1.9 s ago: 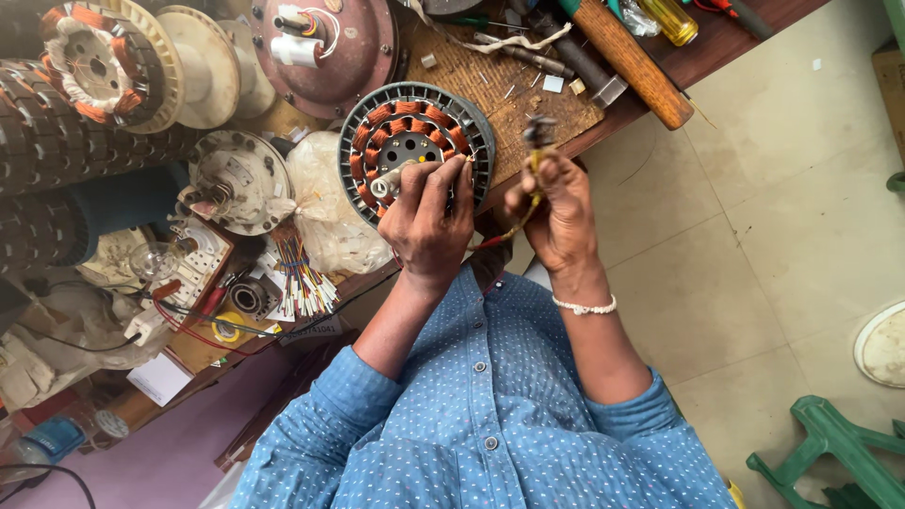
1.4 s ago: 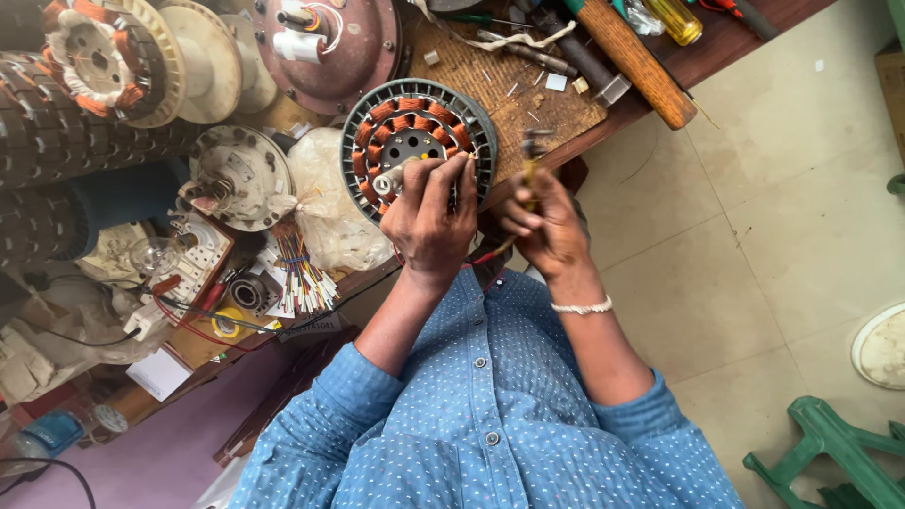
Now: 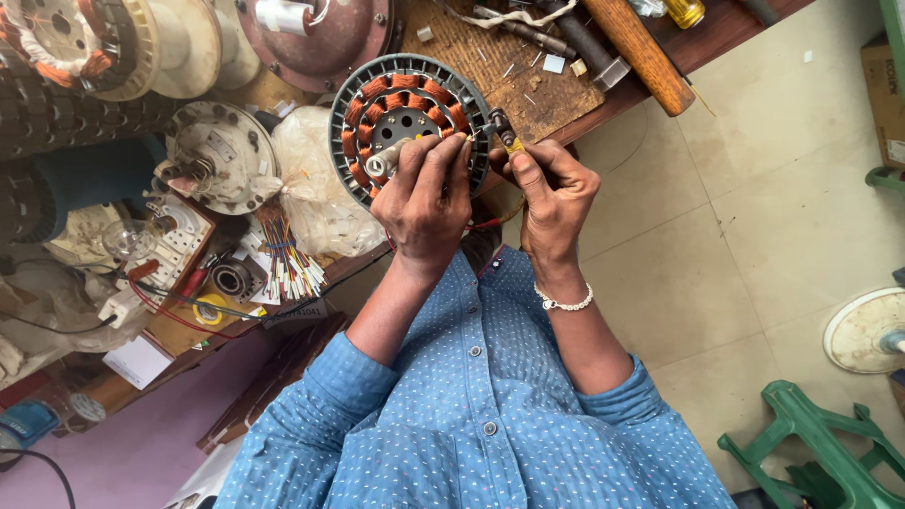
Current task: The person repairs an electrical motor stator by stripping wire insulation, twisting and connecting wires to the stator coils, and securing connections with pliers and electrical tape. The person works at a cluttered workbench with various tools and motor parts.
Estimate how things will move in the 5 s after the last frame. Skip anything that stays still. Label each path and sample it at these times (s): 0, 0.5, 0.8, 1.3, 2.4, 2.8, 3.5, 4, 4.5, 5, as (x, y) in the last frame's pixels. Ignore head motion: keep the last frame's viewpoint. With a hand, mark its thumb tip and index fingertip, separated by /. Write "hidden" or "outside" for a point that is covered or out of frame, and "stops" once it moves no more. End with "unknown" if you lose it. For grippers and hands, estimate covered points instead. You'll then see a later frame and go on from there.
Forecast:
left hand: (465, 143)/(457, 135) (464, 142)/(455, 135) (462, 143)/(454, 136) (463, 142)/(455, 135) (465, 142)/(457, 133) (462, 142)/(454, 133) (460, 142)/(452, 133) (461, 140)/(453, 133) (464, 137)/(418, 113) (467, 140)/(415, 119)

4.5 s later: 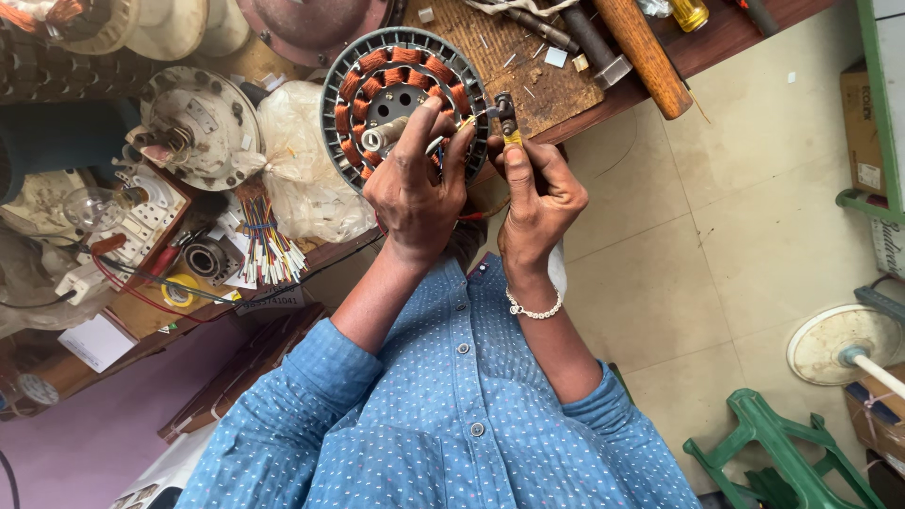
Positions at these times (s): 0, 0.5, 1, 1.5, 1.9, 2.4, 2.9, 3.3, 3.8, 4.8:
yellow-taped soldering probe with red wire: (512, 137) (515, 133) (513, 133) (517, 134) (518, 134) (520, 136) (520, 135) (524, 136) (530, 135) (544, 124)
right hand: (511, 147)/(506, 138) (513, 145)/(508, 137) (510, 146)/(508, 135) (511, 146)/(508, 138) (511, 148)/(508, 140) (510, 148)/(507, 139) (509, 148)/(507, 138) (508, 149)/(506, 138) (512, 148)/(511, 138) (525, 141)/(534, 130)

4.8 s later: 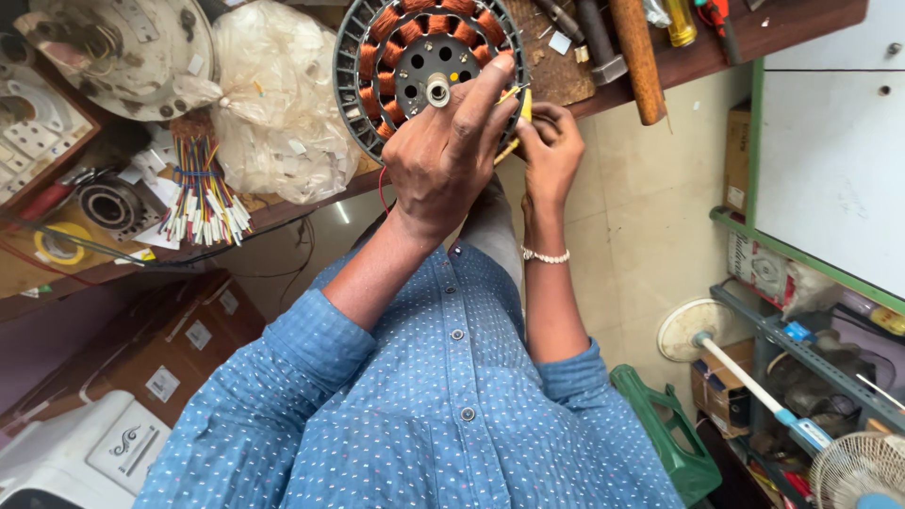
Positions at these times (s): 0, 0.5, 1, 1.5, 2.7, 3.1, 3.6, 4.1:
yellow-taped soldering probe with red wire: (526, 105) outside stops
left hand: (512, 104)/(493, 65) (518, 116)/(494, 83) (509, 246)/(430, 208) (533, 302)/(488, 271) outside outside outside outside
right hand: (524, 120)/(533, 110) (567, 95)/(566, 90) (656, 194)/(646, 194) (649, 187)/(639, 190) outside outside outside outside

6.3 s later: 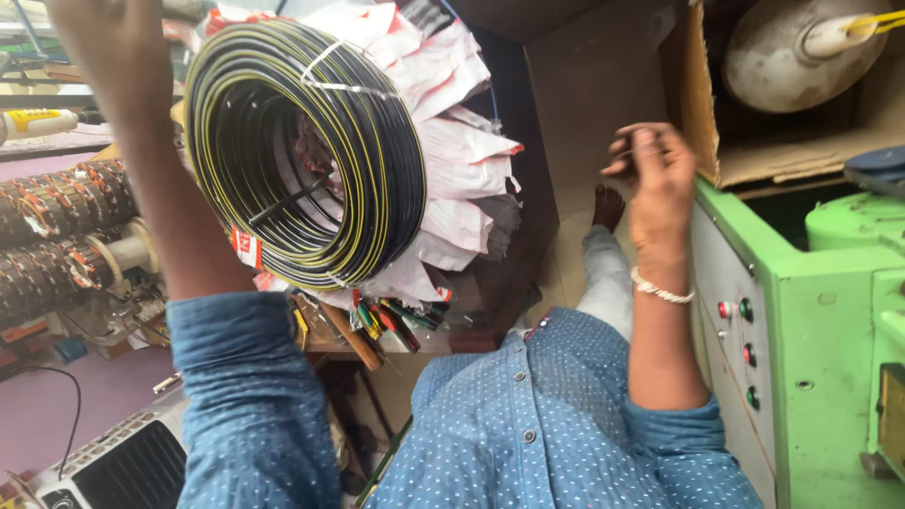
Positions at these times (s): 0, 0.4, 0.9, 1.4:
left hand: outside (112, 157)/(152, 151) (112, 236)/(168, 203) (276, 247)/(217, 227)
right hand: (641, 131)/(625, 138) (377, 74)/(374, 90) (246, 18)/(263, 10) outside

